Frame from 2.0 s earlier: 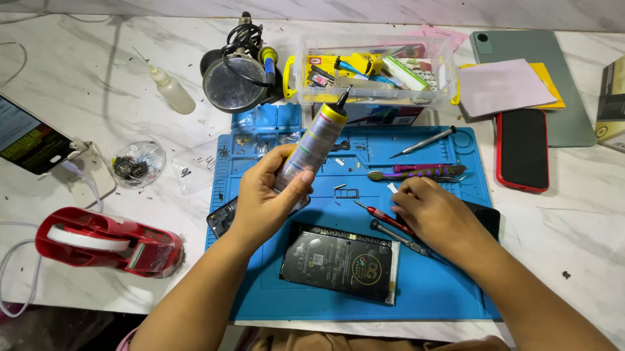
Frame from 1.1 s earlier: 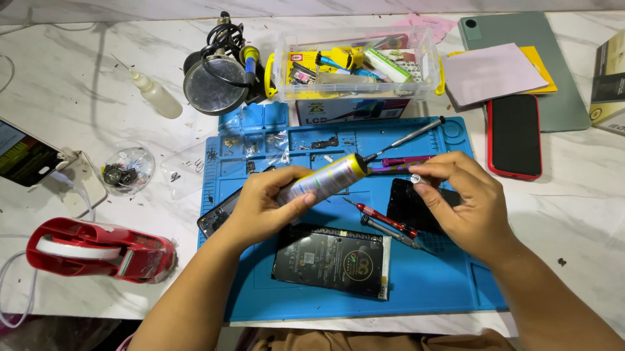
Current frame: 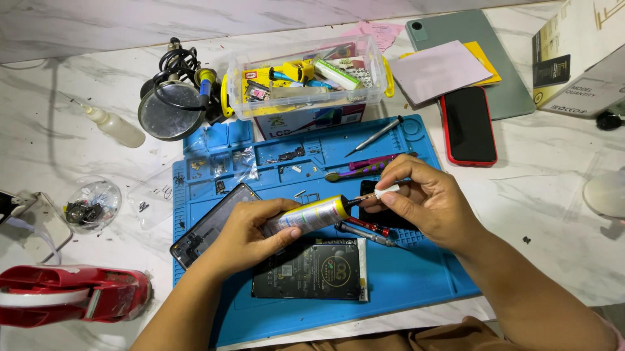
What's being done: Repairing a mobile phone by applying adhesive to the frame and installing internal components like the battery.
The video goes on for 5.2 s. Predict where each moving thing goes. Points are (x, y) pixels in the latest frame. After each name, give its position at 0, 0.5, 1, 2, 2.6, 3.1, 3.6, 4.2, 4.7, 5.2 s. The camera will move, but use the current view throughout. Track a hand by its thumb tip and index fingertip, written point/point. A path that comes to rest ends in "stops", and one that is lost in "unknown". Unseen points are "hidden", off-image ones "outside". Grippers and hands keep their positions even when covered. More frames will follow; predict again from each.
silver glue tube with yellow collar: (307, 216) (308, 216) (309, 216) (237, 193) (235, 192) (228, 189) (216, 181) (256, 203) (264, 196) (271, 189)
small white glue cap: (387, 191) (384, 191) (377, 196) (282, 174) (274, 161) (255, 153) (253, 140) (281, 160) (285, 156) (298, 159)
blue-purple Vivo phone: (311, 271) (311, 271) (311, 271) (308, 278) (338, 252) (314, 276) (321, 285) stops
black OG screen protector package: (332, 243) (332, 243) (332, 243) (332, 243) (332, 243) (267, 273) (267, 294) (260, 300) stops
red precision screwdriver: (367, 225) (367, 225) (367, 225) (367, 225) (367, 225) (367, 225) (367, 225) (349, 223) (362, 210) (409, 182)
left hand: (300, 230)/(304, 212) (301, 230)/(305, 211) (300, 231)/(304, 208) (234, 202)/(216, 202) (249, 251)/(226, 174) (228, 236)/(222, 183) (219, 233)/(206, 177) (209, 199)/(201, 170) (273, 232)/(261, 184) (261, 214)/(267, 177)
right hand: (385, 194)/(377, 188) (378, 197)/(373, 190) (368, 192)/(368, 195) (331, 305)/(315, 255) (371, 282)/(347, 229) (343, 311)/(315, 266) (355, 314)/(324, 276) (360, 249)/(349, 216) (374, 217)/(361, 200) (410, 196)/(416, 183)

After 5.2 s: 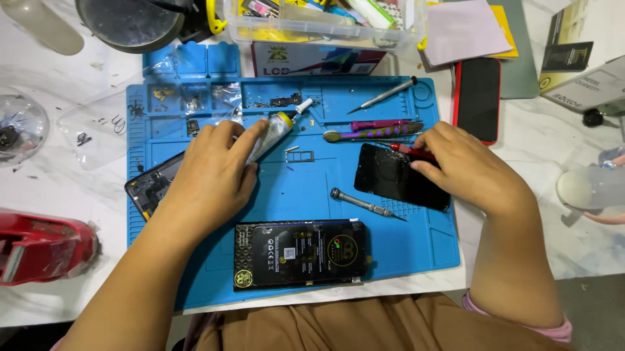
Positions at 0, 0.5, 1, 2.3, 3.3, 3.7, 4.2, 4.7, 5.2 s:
silver glue tube with yellow collar: (266, 137) (228, 101) (223, 98) (254, 147) stops
small white glue cap: (304, 105) (274, 41) (272, 28) (315, 114) stops
red precision screwdriver: (410, 150) (389, 151) hidden (383, 157) hidden hidden hidden hidden (365, 206)
cracked black phone screen: (400, 178) (393, 175) (416, 139) (385, 178) (417, 174) stops
small clear plastic bag: (227, 98) hidden hidden (233, 102) (335, 202) (339, 202) (334, 201) (339, 187) (358, 195)
left hand: (249, 166)/(262, 121) (220, 140)/(216, 81) (212, 140)/(202, 78) (227, 124)/(233, 117) (321, 211)/(314, 216) (323, 207)/(322, 207) (326, 211)/(317, 176) (321, 209)/(314, 176) (335, 223)/(339, 198)
right hand: (414, 165)/(421, 152) (413, 198)/(391, 152) (443, 154)/(431, 147) (402, 207)/(396, 172) (361, 196)/(361, 194) (353, 203)/(352, 200) (349, 202)/(348, 203) (348, 197)/(356, 195) (366, 202)/(370, 197)

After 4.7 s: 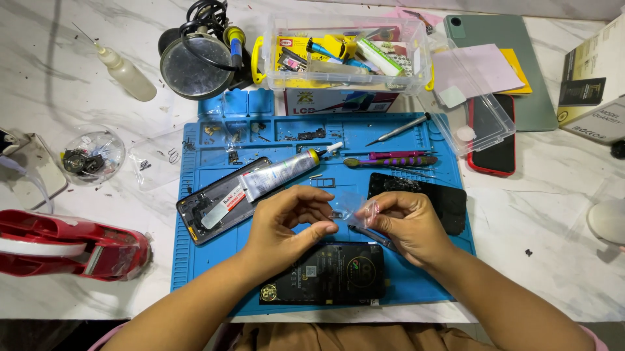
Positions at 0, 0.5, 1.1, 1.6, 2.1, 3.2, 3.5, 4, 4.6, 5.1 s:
blue-purple Vivo phone: (328, 273) (328, 273) (328, 273) (354, 272) (356, 255) (346, 241) (350, 247) (361, 268) stops
small clear plastic bag: (353, 210) (373, 219) (335, 216) (292, 205) stops
tiny black camera lens cover: hidden hidden (369, 214) (407, 184) (417, 177) (376, 202) (365, 228) (355, 249) (356, 253) (351, 249)
left hand: (335, 227)/(330, 198) (346, 238)/(349, 215) (331, 226)/(328, 228) (336, 310)/(370, 256) (349, 292)/(370, 225) (334, 218)/(348, 196) (332, 210)/(335, 203) (320, 241)/(327, 228) (322, 265)/(339, 247) (343, 241)/(326, 248)
right hand: (363, 220)/(370, 218) (380, 225)/(384, 221) (369, 221)/(373, 216) (408, 188)/(415, 183) (417, 184)/(426, 170) (379, 209)/(381, 203) (369, 232)/(371, 224) (358, 249)/(357, 247) (362, 254)/(362, 254) (358, 252)/(358, 253)

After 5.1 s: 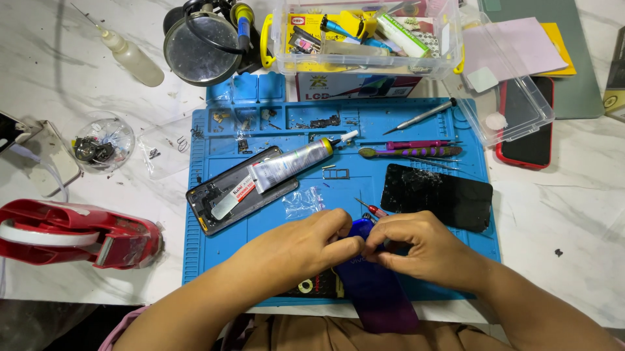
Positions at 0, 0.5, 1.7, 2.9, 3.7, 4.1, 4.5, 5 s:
blue-purple Vivo phone: (374, 279) (367, 274) (337, 286) (327, 284) (329, 275) (335, 274) (342, 275) (344, 278)
tiny black camera lens cover: (364, 253) (368, 259) (315, 240) (303, 242) (313, 241) (316, 242) (314, 249) (312, 257)
left hand: (356, 245)/(338, 250) (313, 251)/(319, 247) (300, 243)/(304, 225) (300, 246)/(303, 215) (299, 246)/(303, 216) (301, 245)/(307, 219) (318, 239)/(310, 222) (323, 228)/(315, 221)
right hand: (372, 256)/(372, 258) (371, 264)/(369, 261) (319, 239)/(321, 232) (319, 249)/(310, 243) (334, 256)/(317, 241) (347, 248)/(338, 229) (338, 287)/(342, 219) (351, 267)/(347, 217)

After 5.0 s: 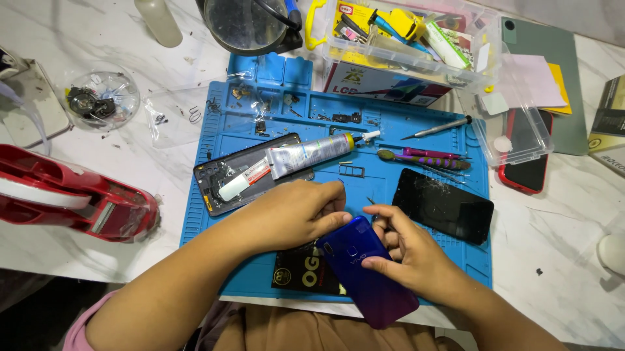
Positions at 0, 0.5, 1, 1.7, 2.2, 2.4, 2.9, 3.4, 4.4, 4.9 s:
blue-purple Vivo phone: (367, 272) (381, 250) (382, 252) (392, 255) (412, 227) (416, 221) (387, 267) (363, 275) (377, 284) (377, 284)
tiny black camera lens cover: (328, 249) (350, 215) (351, 220) (357, 221) (358, 220) (351, 206) (334, 172) (345, 182) (365, 234) (376, 226)
left hand: (348, 220)/(338, 213) (345, 217)/(354, 213) (353, 222)/(346, 219) (353, 226)/(369, 208) (354, 183)/(363, 199) (352, 196)/(383, 192) (329, 180)/(342, 127) (340, 183)/(351, 131) (361, 236)/(389, 179) (369, 223)/(385, 186)
right hand: (363, 262)/(363, 213) (386, 235)/(390, 208) (386, 241)/(392, 212) (397, 246)/(406, 215) (401, 248)/(393, 247) (418, 236)/(436, 229) (391, 253)/(389, 218) (370, 245)/(368, 216) (373, 240)/(375, 233) (381, 229)/(382, 237)

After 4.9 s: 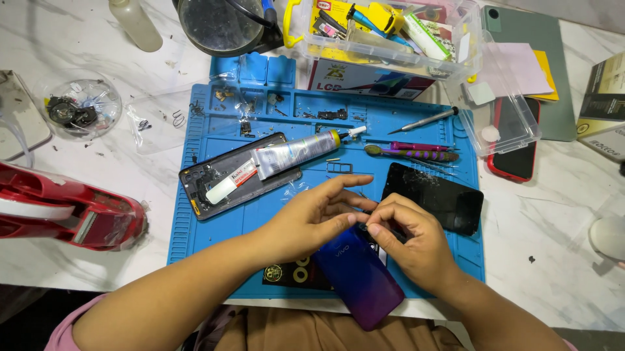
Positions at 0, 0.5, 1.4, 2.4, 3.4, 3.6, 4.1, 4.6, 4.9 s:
tiny black camera lens cover: (365, 222) (368, 233) (375, 235) (375, 248) (371, 254) (371, 254) (380, 239) (379, 246) (379, 248)
left hand: (357, 220)/(372, 182) (368, 240)/(370, 228) (373, 240)/(370, 236) (374, 252)/(367, 250) (369, 254)/(367, 248) (368, 253)/(367, 248) (372, 238)/(367, 221) (364, 255)/(372, 244) (366, 256)/(372, 247)
right hand: (370, 224)/(372, 232) (373, 231)/(374, 238) (376, 235)/(374, 235) (379, 248)/(376, 248) (382, 249)/(378, 248) (377, 254)/(375, 249) (386, 242)/(389, 249) (382, 255)/(386, 257) (382, 258)/(385, 257)

